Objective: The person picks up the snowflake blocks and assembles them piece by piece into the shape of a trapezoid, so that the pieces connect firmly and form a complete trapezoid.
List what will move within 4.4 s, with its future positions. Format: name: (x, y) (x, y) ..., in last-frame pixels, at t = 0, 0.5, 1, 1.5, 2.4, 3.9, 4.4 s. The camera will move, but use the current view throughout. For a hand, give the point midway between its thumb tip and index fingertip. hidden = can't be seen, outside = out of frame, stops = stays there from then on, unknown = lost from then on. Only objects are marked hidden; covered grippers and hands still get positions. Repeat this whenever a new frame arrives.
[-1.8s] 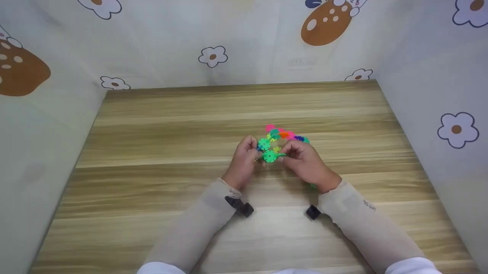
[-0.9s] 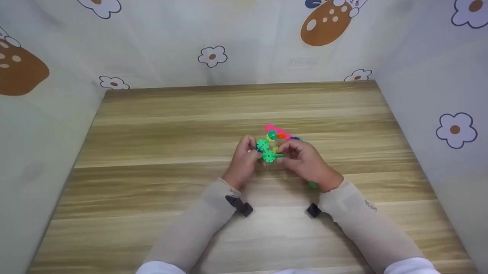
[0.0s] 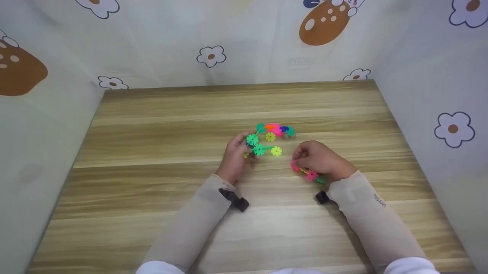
short pink, yellow and green block chain: (307, 173) (305, 159) (306, 152) (303, 151) (303, 150) (289, 162) (293, 167)
right hand: (292, 165) (298, 147) (300, 140) (300, 140) (300, 140) (292, 151) (282, 171)

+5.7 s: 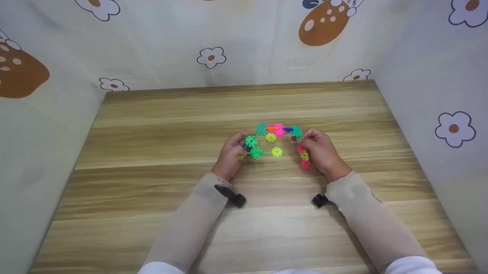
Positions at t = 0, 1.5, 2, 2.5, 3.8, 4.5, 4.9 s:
short pink, yellow and green block chain: (303, 153) (303, 155) (303, 156) (303, 156) (301, 156) (301, 151) (294, 139)
right hand: (298, 142) (294, 136) (293, 139) (292, 140) (293, 137) (296, 133) (301, 130)

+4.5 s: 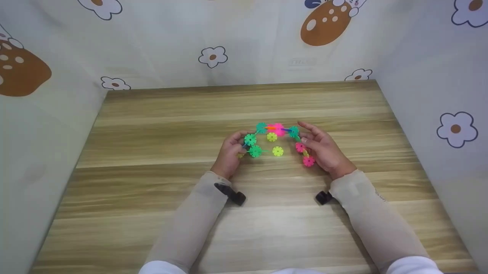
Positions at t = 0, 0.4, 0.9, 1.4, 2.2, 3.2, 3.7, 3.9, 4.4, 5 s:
large multicolored snowflake block assembly: (260, 132) (255, 128) (251, 125) stops
short pink, yellow and green block chain: (303, 151) (295, 139) (290, 129) (288, 118) (291, 122) (294, 126) (294, 126) (295, 127) (297, 129) (292, 126)
yellow snowflake block: (278, 151) (278, 151) (278, 151) (278, 156) (274, 138) (271, 138) (272, 137) (271, 138) (269, 140) (268, 136)
left hand: (247, 144) (244, 140) stops
right hand: (297, 133) (302, 130) (279, 151) (279, 158) (273, 137) (270, 137) (270, 137) (269, 138) (268, 140) (273, 135)

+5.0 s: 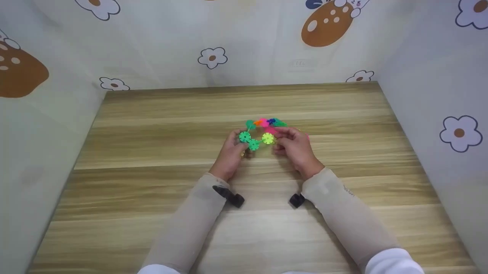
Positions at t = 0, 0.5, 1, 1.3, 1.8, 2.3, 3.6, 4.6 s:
short pink, yellow and green block chain: (292, 128) (288, 125) (289, 126) (290, 127) (293, 127) (292, 127) (305, 135) (292, 126)
yellow snowflake block: hidden (271, 143) (272, 151) (272, 154) (277, 141) (277, 138) (276, 135) (275, 135)
pink snowflake block: (279, 134) (279, 134) (279, 134) (279, 134) hidden hidden hidden (281, 145)
right hand: (273, 138) (272, 141) (270, 152) (270, 156) (273, 142) (274, 141) (274, 138) (278, 148)

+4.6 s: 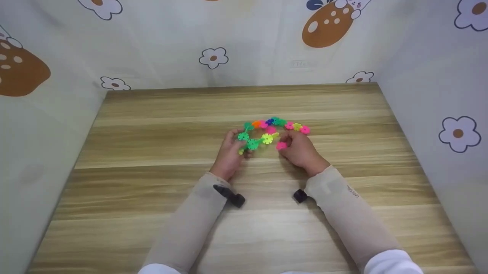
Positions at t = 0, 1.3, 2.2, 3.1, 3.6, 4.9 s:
pink snowflake block: (281, 145) (282, 137) stops
pink snowflake block: (271, 130) (271, 130) (271, 130) (271, 130) (281, 145) (289, 133)
right hand: (278, 148) (280, 136) (279, 137) (275, 138) (278, 146) (287, 133)

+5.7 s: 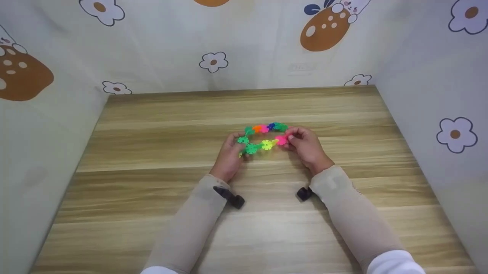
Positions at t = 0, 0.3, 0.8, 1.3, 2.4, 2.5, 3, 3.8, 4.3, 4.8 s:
right hand: (283, 138) (283, 138) (304, 129) (301, 134) (292, 133) stops

